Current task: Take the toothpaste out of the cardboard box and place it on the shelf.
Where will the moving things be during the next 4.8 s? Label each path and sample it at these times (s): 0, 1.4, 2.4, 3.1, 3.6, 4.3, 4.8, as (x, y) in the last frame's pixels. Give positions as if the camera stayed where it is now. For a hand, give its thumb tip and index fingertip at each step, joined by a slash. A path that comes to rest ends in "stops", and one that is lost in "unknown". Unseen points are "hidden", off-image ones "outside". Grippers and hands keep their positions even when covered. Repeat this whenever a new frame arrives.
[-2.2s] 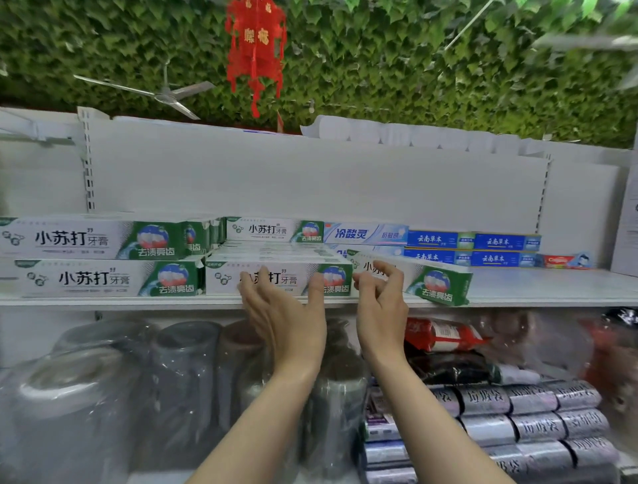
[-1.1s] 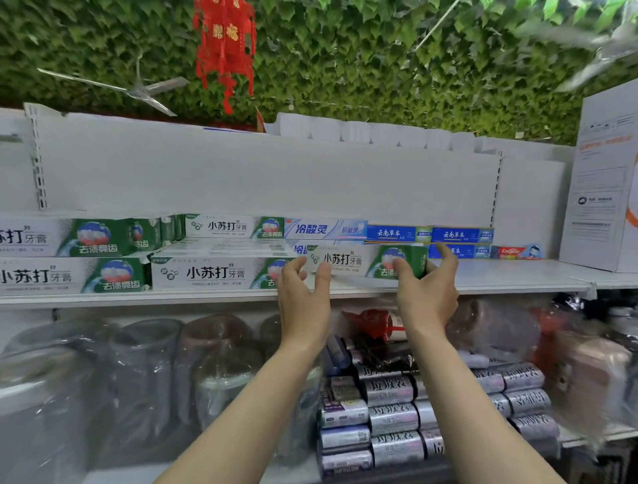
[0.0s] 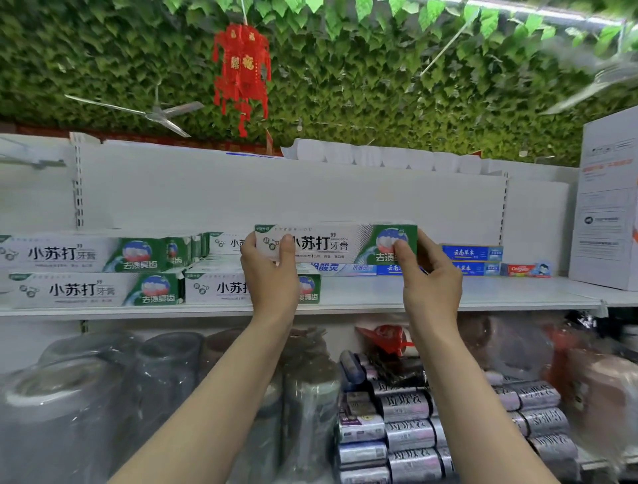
white and green baking soda toothpaste box: (336, 245) (257, 252) stops
left hand: (283, 232)/(253, 229) (242, 251)/(230, 251) (197, 280)/(201, 280) (118, 443)/(122, 451) outside outside outside
right hand: (395, 239)/(407, 230) (299, 257)/(306, 249) (258, 286)/(259, 271) (157, 442)/(164, 432) outside outside outside

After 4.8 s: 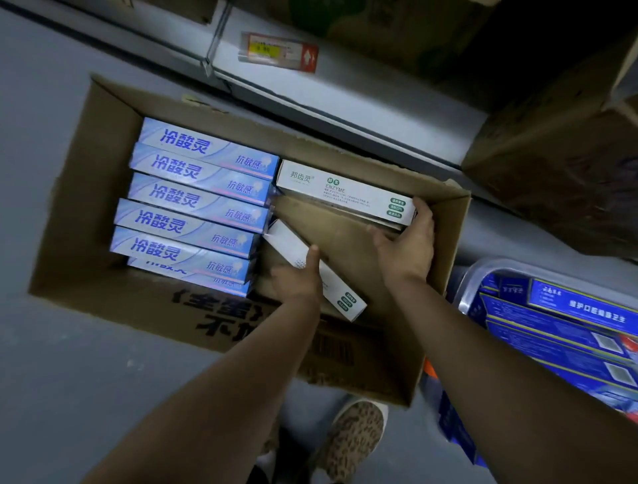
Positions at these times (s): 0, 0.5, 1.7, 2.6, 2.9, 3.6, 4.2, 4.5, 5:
left hand: (313, 245)/(286, 268) (326, 254)/(308, 275) unknown
right hand: (369, 228)/(413, 201) (371, 233)/(396, 211) unknown

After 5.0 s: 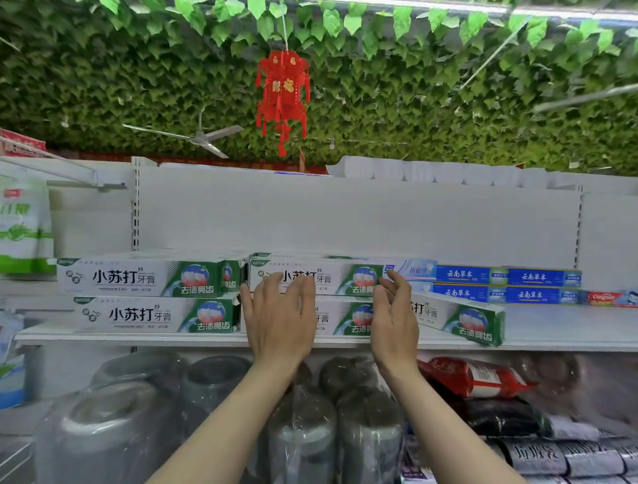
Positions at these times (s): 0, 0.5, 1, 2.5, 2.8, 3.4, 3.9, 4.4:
white and green baking soda toothpaste box: (449, 316) (449, 316) (449, 316) (318, 280) (315, 281) (317, 281) (317, 281) hidden
left hand: (307, 281)/(301, 277) (315, 272)/(303, 293) (380, 254)/(394, 271) (306, 290)/(271, 274) (304, 294)/(270, 282) (296, 361)/(280, 352) (253, 476)/(251, 477) outside
right hand: (380, 286)/(386, 271) (369, 278)/(368, 269) (430, 274)/(433, 264) (373, 280)/(376, 260) (373, 278)/(389, 256) (372, 347)/(379, 336) (299, 468)/(305, 462) outside

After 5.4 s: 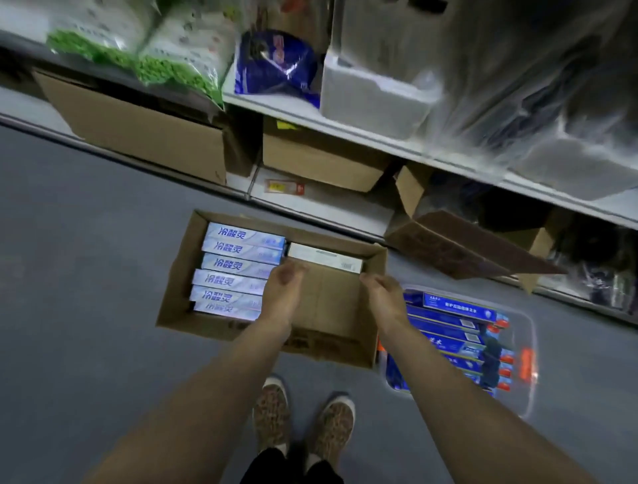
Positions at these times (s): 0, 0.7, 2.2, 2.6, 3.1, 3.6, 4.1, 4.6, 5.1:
white and green baking soda toothpaste box: (325, 258) (325, 258) (306, 251) (306, 257) (303, 261) (325, 252) outside hidden hidden
light blue toothpaste box: (227, 297) (227, 297) (227, 297) (227, 297) (232, 301) (240, 290) (189, 31) hidden hidden
left hand: (304, 266)/(303, 270) (307, 247)/(292, 244) (253, 274)/(243, 288) (247, 281)/(219, 300) (244, 290)/(232, 309) (254, 281)/(250, 292) (248, 39)/(254, 52) unknown
right hand: (362, 275)/(360, 276) (343, 266)/(364, 263) (316, 284)/(320, 281) (318, 289)/(320, 285) (315, 293)/(318, 289) (336, 294)/(337, 293) outside unknown

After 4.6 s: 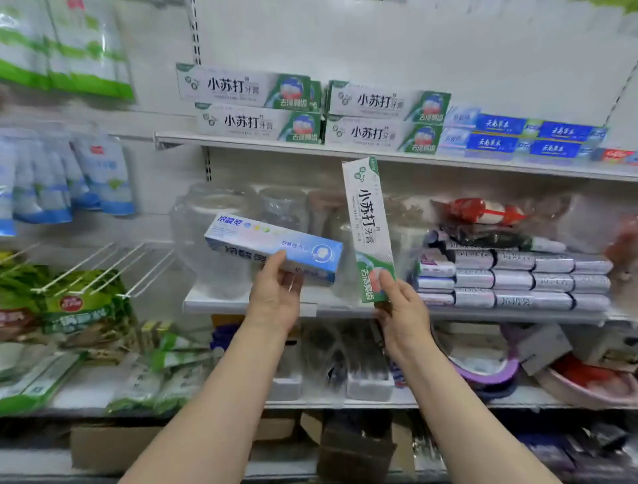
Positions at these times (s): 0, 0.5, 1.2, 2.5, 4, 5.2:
white and green baking soda toothpaste box: (369, 230) (483, 120) (612, 84) outside (625, 130) (625, 130)
light blue toothpaste box: (274, 247) (347, 160) (464, 136) (506, 138) (519, 134) (516, 133)
left hand: (287, 252)/(286, 248) (366, 175)/(358, 167) (481, 152)/(471, 144) (517, 154)/(502, 153) (531, 150)/(520, 143) (471, 143)/(460, 128)
right hand: (379, 273)/(380, 280) (474, 175)/(466, 184) (579, 136)/(578, 149) outside/(637, 141) (568, 138)/(576, 128) (562, 138)/(573, 120)

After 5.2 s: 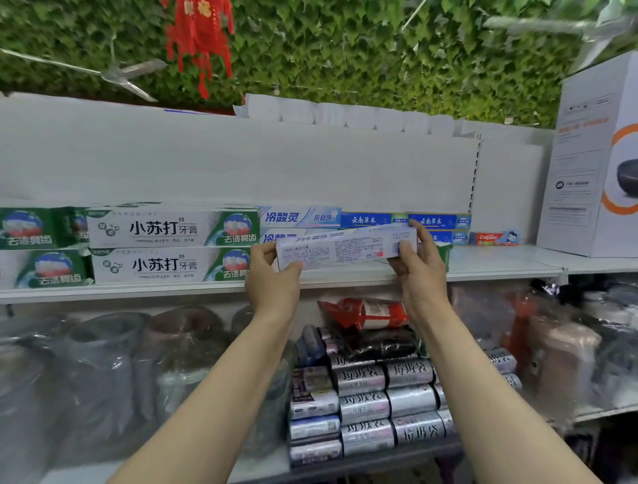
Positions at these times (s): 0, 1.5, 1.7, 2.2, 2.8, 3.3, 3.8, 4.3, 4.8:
white and green baking soda toothpaste box: (439, 256) (439, 256) (411, 251) (415, 253) (353, 201) (170, 223) (156, 226) (156, 226) (133, 231)
light blue toothpaste box: (346, 247) (327, 255) (326, 255) (329, 254) (320, 256) stops
left hand: (297, 261)/(279, 245) (344, 249)/(330, 246) (359, 251)/(347, 250) (361, 256)/(349, 254) (290, 220)/(256, 203) (142, 218)/(80, 201) (139, 232)/(81, 213) (143, 231)/(85, 213) (150, 235)/(68, 211)
right hand: (399, 246)/(406, 226) (387, 246)/(388, 235) (421, 247)/(438, 234) (429, 252)/(444, 240) (398, 219)/(430, 199) (262, 229)/(282, 204) (251, 226)/(264, 208) (253, 224)/(268, 209) (254, 227)/(279, 220)

